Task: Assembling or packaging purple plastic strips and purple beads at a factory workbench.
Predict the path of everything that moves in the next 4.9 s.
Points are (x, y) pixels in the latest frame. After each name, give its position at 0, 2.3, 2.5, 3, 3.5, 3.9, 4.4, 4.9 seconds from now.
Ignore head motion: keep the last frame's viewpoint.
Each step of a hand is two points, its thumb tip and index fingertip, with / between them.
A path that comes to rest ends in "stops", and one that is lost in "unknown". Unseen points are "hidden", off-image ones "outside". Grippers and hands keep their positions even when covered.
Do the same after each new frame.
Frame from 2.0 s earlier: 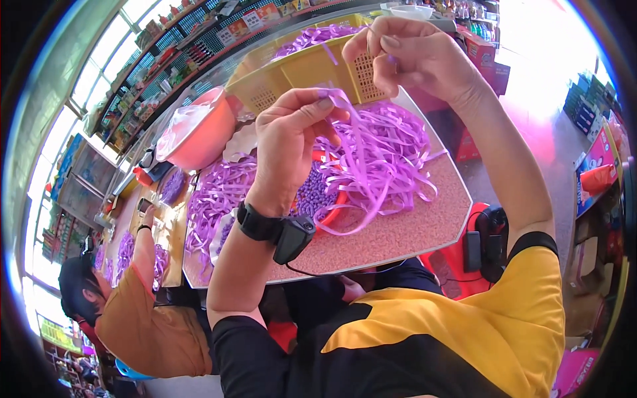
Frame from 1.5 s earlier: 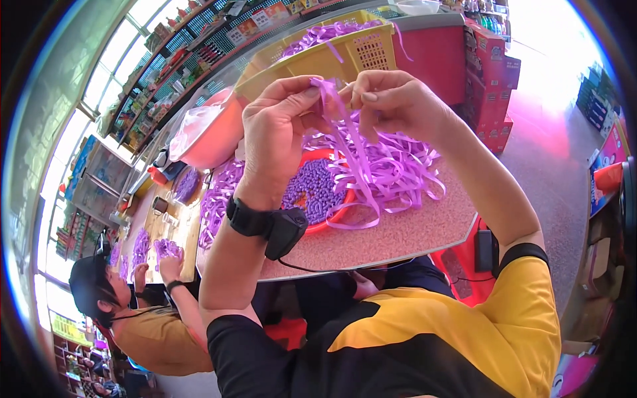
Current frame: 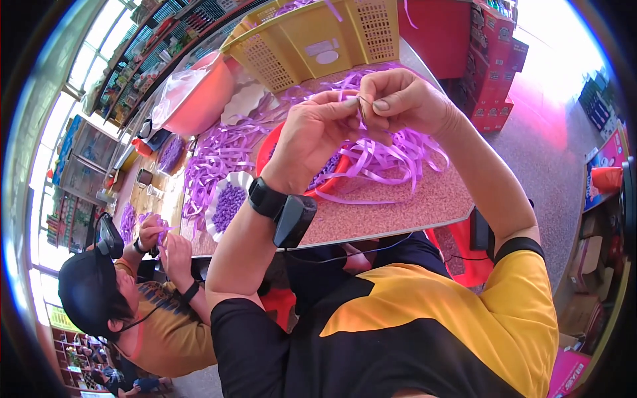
bunch of purple ribbon strips: (383, 164) (295, 133) (345, 143) (360, 169) (368, 154) (298, 193) (259, 210) (337, 146)
thin metal threading needle: (364, 99) hidden hidden (451, 71) (376, 83) (400, 127) hidden hidden
right hand: (377, 106)/(374, 110) outside (311, 98)/(265, 99) (449, 98)/(444, 97) (393, 123)/(380, 118) (412, 139)/(404, 136) (397, 153)/(393, 151) (364, 122)/(362, 118)

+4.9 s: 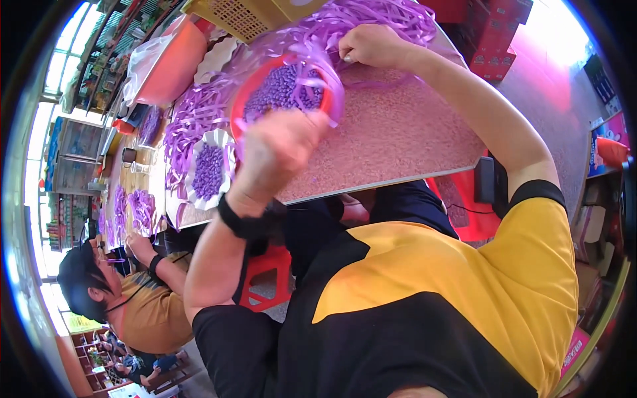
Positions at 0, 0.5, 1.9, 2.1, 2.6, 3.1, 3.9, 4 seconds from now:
bunch of purple ribbon strips: (314, 85) (263, 165) (298, 163) (297, 162) (262, 164) (250, 165) (245, 166) (244, 167)
thin metal threading needle: hidden hidden (413, 100) (418, 109) (334, 105) (327, 98) (324, 116) (324, 117)
left hand: (303, 126)/(306, 121) (309, 183)/(314, 171) (392, 155)/(391, 151) (388, 146)/(387, 140) (343, 117)/(353, 117) (320, 115)/(330, 113) (298, 130)/(306, 123) (298, 131)/(305, 123)
right hand: (349, 59)/(346, 55) (357, 94)/(346, 92) (438, 105)/(426, 97) (441, 112)/(431, 105) (364, 113)/(354, 105) (355, 102)/(340, 94) (353, 112)/(339, 105) (352, 112)/(341, 106)

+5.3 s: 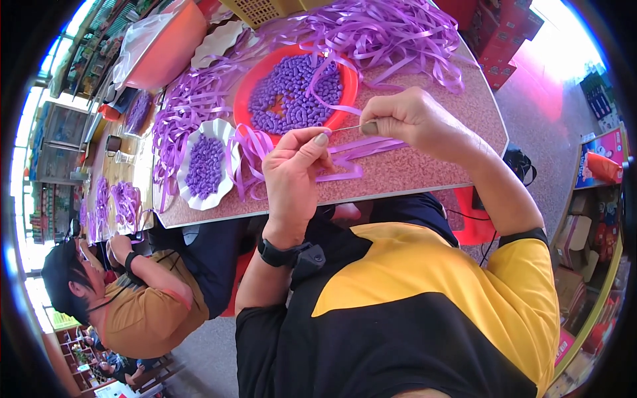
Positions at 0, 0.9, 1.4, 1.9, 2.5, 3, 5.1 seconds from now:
bunch of purple ribbon strips: (254, 161) (253, 162) (254, 160) (250, 162) (261, 169) (266, 164) (354, 148)
thin metal threading needle: (345, 128) (352, 128) (355, 128) (353, 126) (381, 118) (392, 98) (341, 110)
small purple bead: (327, 132) (384, 114) (380, 114) (365, 118) (393, 114) (401, 98) hidden
small purple bead: hidden (337, 137) (339, 137) (337, 136) (362, 130) (368, 130) (312, 122)
left hand: (318, 136)/(325, 131) (324, 139)/(336, 137) (332, 136)/(333, 137) (326, 142)/(327, 141) (361, 146)/(362, 107) (362, 128)/(362, 99) (301, 119)/(315, 112)
right hand: (370, 132)/(370, 127) (376, 122)/(377, 116) (385, 115)/(380, 106) (381, 114)/(374, 108) (416, 107)/(398, 105) (423, 98)/(404, 88) (356, 112)/(348, 110)

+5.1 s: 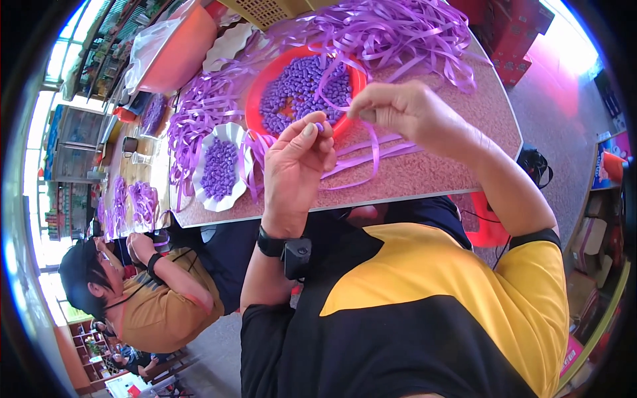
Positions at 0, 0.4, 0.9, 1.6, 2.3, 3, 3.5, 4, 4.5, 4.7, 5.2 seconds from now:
thin metal threading needle: (346, 114) (344, 113) (345, 109) (349, 115) (352, 78) (352, 117) (356, 125) (356, 106) (364, 62) (364, 50) (351, 78)
small purple bead: (320, 127) (318, 117) (323, 109) (323, 113) (321, 120) (327, 126) (336, 129) hidden hidden hidden hidden
left hand: (308, 125)/(321, 116) (305, 118)/(318, 106) (312, 111)/(323, 100) (317, 116)/(320, 103) (313, 123)/(318, 109) (330, 132)/(327, 117) (337, 134)/(336, 120) (332, 111)/(337, 101) (342, 100)/(338, 98) (348, 109)/(336, 108) (340, 103)/(337, 100)
right hand: (362, 117)/(354, 114) (372, 118)/(361, 110) (374, 112)/(364, 104) (372, 116)/(362, 107) (380, 87)/(366, 101) (379, 122)/(380, 114) (381, 126)/(377, 117) (386, 110)/(379, 100) (381, 75)/(366, 67) (385, 60)/(363, 60) (375, 85)/(373, 90)

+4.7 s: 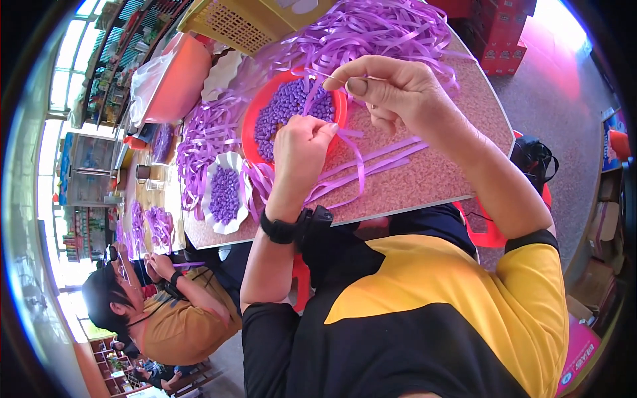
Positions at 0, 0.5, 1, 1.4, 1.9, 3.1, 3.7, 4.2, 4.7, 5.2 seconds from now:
bunch of purple ribbon strips: (338, 176) (336, 178) (331, 183) (331, 181) (334, 175) (329, 180) (327, 181) (316, 186) stops
thin metal threading needle: (328, 77) (325, 104) (327, 140) (334, 131) (338, 132) (333, 147) (342, 133) (345, 116) (349, 102) (321, 113)
small purple bead: hidden hidden hidden hidden hidden (342, 142) hidden hidden (311, 190) (311, 190)
left hand: (334, 129)/(324, 128) (322, 126)/(320, 123) (313, 152)/(310, 150) (305, 150)/(307, 147) (311, 146)/(319, 144) (315, 156)/(317, 155) (318, 150)/(321, 149) (306, 178)/(300, 173) (295, 128)/(292, 125) (291, 130)/(288, 130)
right hand: (349, 84)/(331, 85) (347, 107)/(348, 111) (351, 137)/(348, 129) (355, 127)/(350, 121) (357, 127)/(351, 121) (363, 130)/(355, 125) (364, 122)/(360, 119) (396, 68)/(384, 68) (364, 102)/(362, 103) (344, 116)/(335, 114)

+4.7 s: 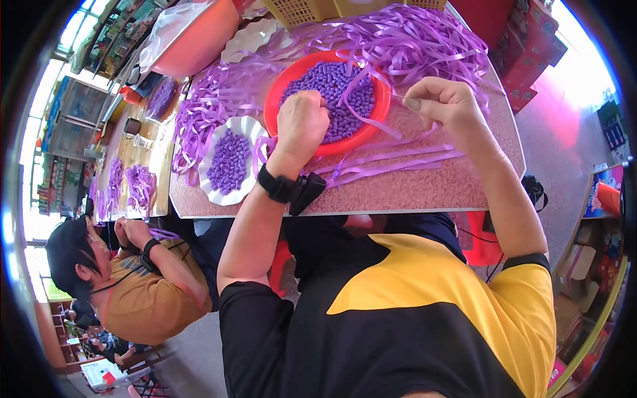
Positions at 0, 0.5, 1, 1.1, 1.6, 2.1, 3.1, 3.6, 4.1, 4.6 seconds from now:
thin metal threading needle: (397, 97) (376, 98) (354, 105) (352, 104) (349, 115) (353, 124) (344, 132) (340, 143) (340, 146) (324, 146)
left hand: (324, 109)/(320, 105) (318, 110)/(314, 109) (316, 102)/(324, 97) (315, 103)/(326, 97) (329, 113)/(334, 107) (336, 126)/(339, 119) (239, 167)/(237, 158) (240, 174)/(236, 167) (234, 166)/(231, 158) (281, 146)/(287, 134)
right hand: (413, 101)/(409, 101) (398, 107)/(389, 104) (374, 111)/(367, 110) (374, 110)/(368, 108) (369, 117)/(360, 110) (368, 122)/(357, 118) (363, 129)/(358, 125) (358, 144)/(359, 142) (358, 146)/(358, 144) (356, 144)/(334, 141)

